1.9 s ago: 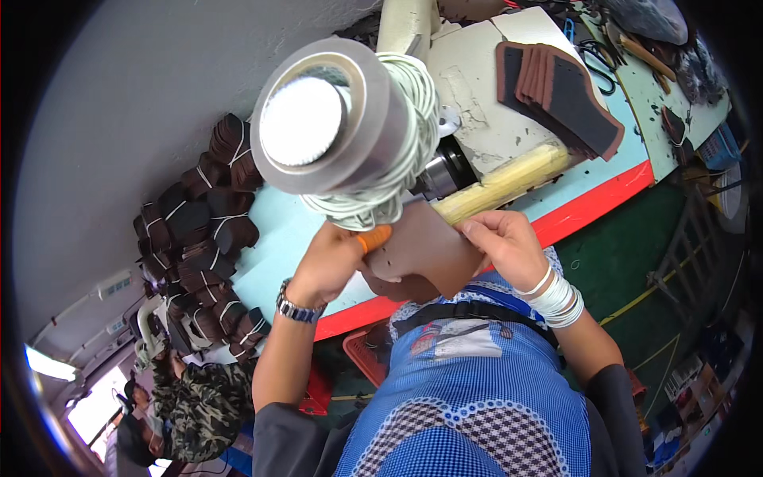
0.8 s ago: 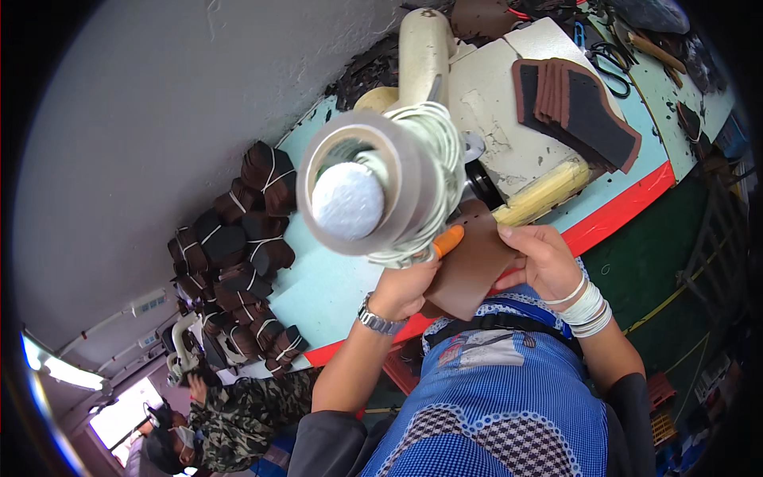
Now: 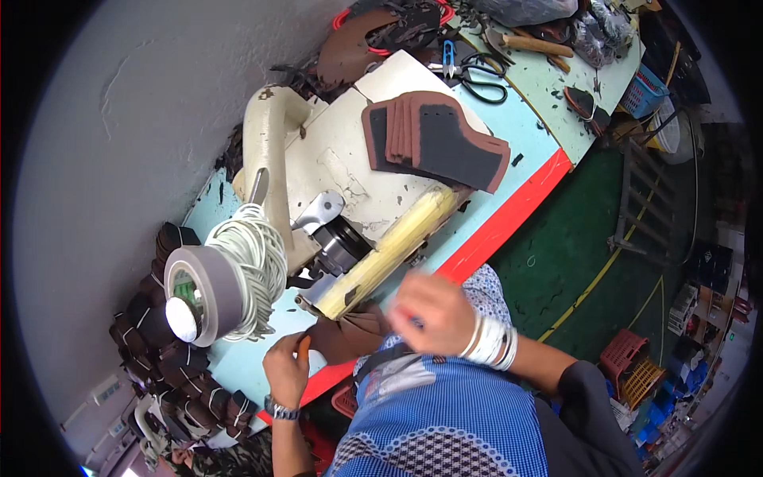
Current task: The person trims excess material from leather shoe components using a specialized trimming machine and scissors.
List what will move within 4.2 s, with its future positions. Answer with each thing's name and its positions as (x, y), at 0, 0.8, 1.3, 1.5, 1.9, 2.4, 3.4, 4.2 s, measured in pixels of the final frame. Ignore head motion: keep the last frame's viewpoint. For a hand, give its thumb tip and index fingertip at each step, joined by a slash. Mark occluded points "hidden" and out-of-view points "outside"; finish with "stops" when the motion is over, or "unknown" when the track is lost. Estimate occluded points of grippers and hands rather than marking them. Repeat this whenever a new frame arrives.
brown leather piece with black backing: (339, 339) (353, 303) (357, 323) (343, 326) (349, 266) (368, 313) (420, 165) (472, 146)
left hand: (313, 343)/(300, 335) (301, 293)/(316, 300) (331, 314)/(341, 319) (314, 303)/(329, 309) (327, 298)/(307, 279) (348, 322)/(369, 312) (400, 186)/(400, 167) (495, 163)/(492, 173)
right hand: (399, 322)/(399, 306) (367, 282)/(373, 283) (370, 302)/(376, 311) (356, 300)/(362, 311) (375, 277)/(378, 289) (428, 364)/(429, 354) (476, 176)/(474, 155) (525, 184)/(515, 187)

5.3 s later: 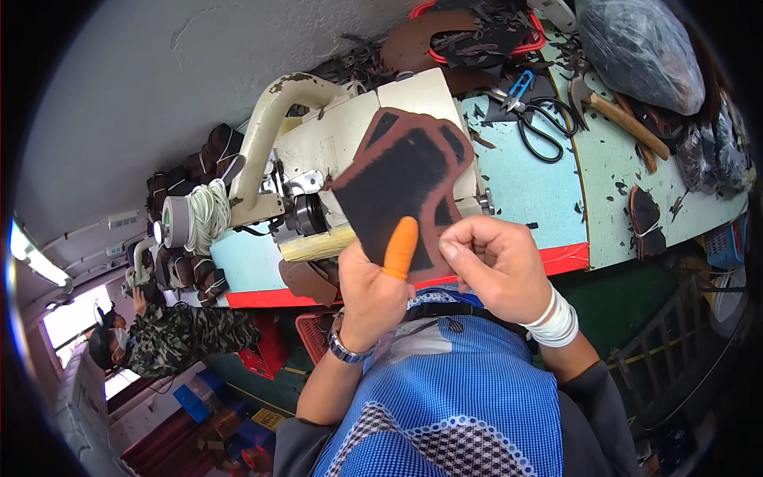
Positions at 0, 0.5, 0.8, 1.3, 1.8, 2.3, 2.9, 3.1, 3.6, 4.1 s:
large black-handled scissors: (528, 114) (528, 114) (528, 114) (530, 107) (538, 240) (479, 302) stops
left hand: (412, 230)/(417, 237) (414, 240)/(420, 237) (407, 239)/(417, 247) (392, 250)/(404, 244) (405, 241)/(427, 225) (424, 239)/(443, 218) (417, 234)/(434, 209) (416, 233)/(433, 209) (416, 233)/(433, 209) (424, 241)/(440, 216)
right hand: (446, 247)/(440, 246) (464, 262)/(462, 262) (491, 215)/(488, 210) (543, 132)/(545, 102) (538, 256)/(531, 275) (491, 347)/(484, 327) (493, 341)/(494, 335) (483, 336)/(493, 338) (485, 335)/(492, 338) (497, 334)/(497, 333)

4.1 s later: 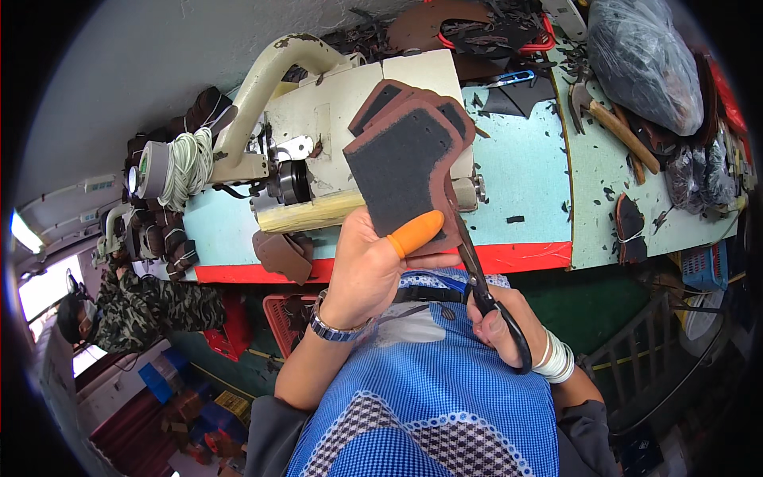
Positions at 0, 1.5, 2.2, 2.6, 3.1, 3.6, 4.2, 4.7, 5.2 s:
brown leather piece with black backing: (401, 174) hidden (410, 174) (428, 177) (426, 177) (425, 178) (423, 165) stops
large black-handled scissors: (478, 286) (478, 284) (480, 281) (485, 280) (484, 281) (485, 280) (497, 268) (492, 287) (489, 286)
right hand: (490, 319)/(482, 322) (471, 315)/(473, 319) (483, 310)/(478, 320) (483, 307)/(473, 314) (475, 308)/(473, 314) (488, 306)/(478, 317) (500, 297)/(471, 317) (495, 320)/(485, 327) (492, 317)/(483, 326)

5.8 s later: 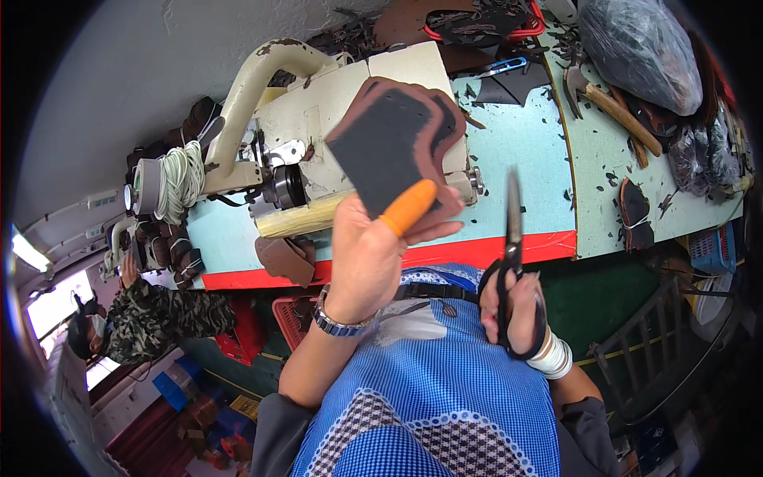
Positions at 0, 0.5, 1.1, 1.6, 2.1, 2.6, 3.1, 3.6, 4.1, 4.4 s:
brown leather piece with black backing: (384, 153) (408, 153) (386, 122) (403, 137) stops
brown leather piece with black backing: hidden hidden hidden (301, 251) (298, 254) (274, 269) (303, 235) (276, 253) (289, 248) (318, 210)
large black-handled scissors: (513, 260) (518, 179) (508, 200) stops
stack of black and brown leather pieces: (429, 119) (429, 119) (381, 128) (393, 141) stops
left hand: (408, 192)/(430, 173) (399, 191)/(390, 220) (339, 122)/(360, 111) (297, 256)/(284, 224) (283, 252)/(277, 228) (251, 252)/(259, 248) (270, 214)/(278, 212) (272, 222)/(274, 235) (283, 218)/(292, 225) (282, 212)/(276, 198)
right hand: (515, 274)/(490, 308) (515, 195)/(531, 192) (379, 165)/(417, 94) (356, 234)/(370, 255) (382, 219)/(392, 223) (354, 242)/(355, 251) (306, 216)/(319, 222) (292, 242)/(294, 251) (298, 220)/(295, 232) (304, 231)/(308, 233)

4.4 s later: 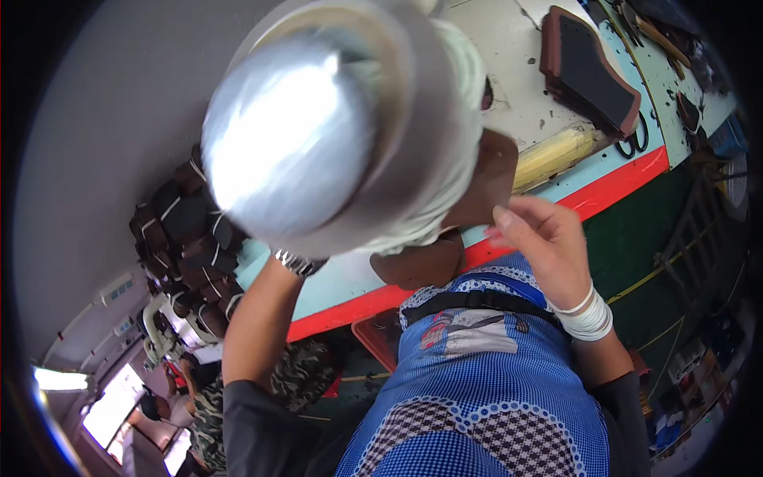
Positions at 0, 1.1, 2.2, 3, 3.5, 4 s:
brown leather piece with black backing: (479, 181) (600, 78) (600, 78) hidden hidden hidden
brown leather piece with black backing: (417, 262) (454, 244) (446, 246) (604, 80) (593, 76) (593, 74)
brown leather piece with black backing: hidden hidden hidden (409, 261) (409, 261) (436, 257)
left hand: (408, 203)/(379, 191) (422, 234)/(422, 245) (417, 206)/(427, 214) (404, 271)/(369, 244) (378, 265)/(359, 244) (401, 259)/(412, 253)
right hand: (501, 208)/(487, 213) (479, 243)/(475, 245) (471, 209)/(462, 227) (593, 145)/(616, 117) (587, 118)/(604, 96) (472, 247)/(472, 242)

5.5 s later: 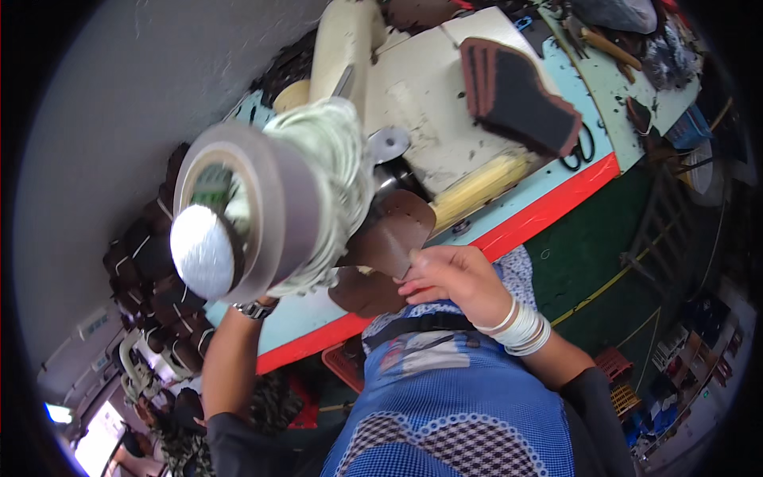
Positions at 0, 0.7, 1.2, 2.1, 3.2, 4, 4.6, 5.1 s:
brown leather piece with black backing: (387, 236) (520, 98) (525, 94) (525, 94) (525, 94) hidden hidden hidden
brown leather piece with black backing: (364, 292) (373, 288) (397, 305) (394, 286) (426, 202) (526, 94) stops
brown leather piece with black backing: hidden hidden hidden hidden (382, 284) (401, 275) (433, 264) (392, 283)
left hand: (321, 236)/(329, 225) (365, 299)/(333, 271) (366, 296)/(369, 290) (357, 244)/(367, 243) (353, 239)/(336, 231) (362, 271)/(372, 274) (390, 266)/(399, 276) (360, 238)/(374, 246)
right hand: (422, 246)/(406, 268) (515, 145)/(540, 107) (422, 301)/(424, 287) (414, 250)/(413, 261) (439, 230)/(434, 230) (421, 265)/(424, 268) (435, 234)/(439, 236) (410, 237)/(409, 252)

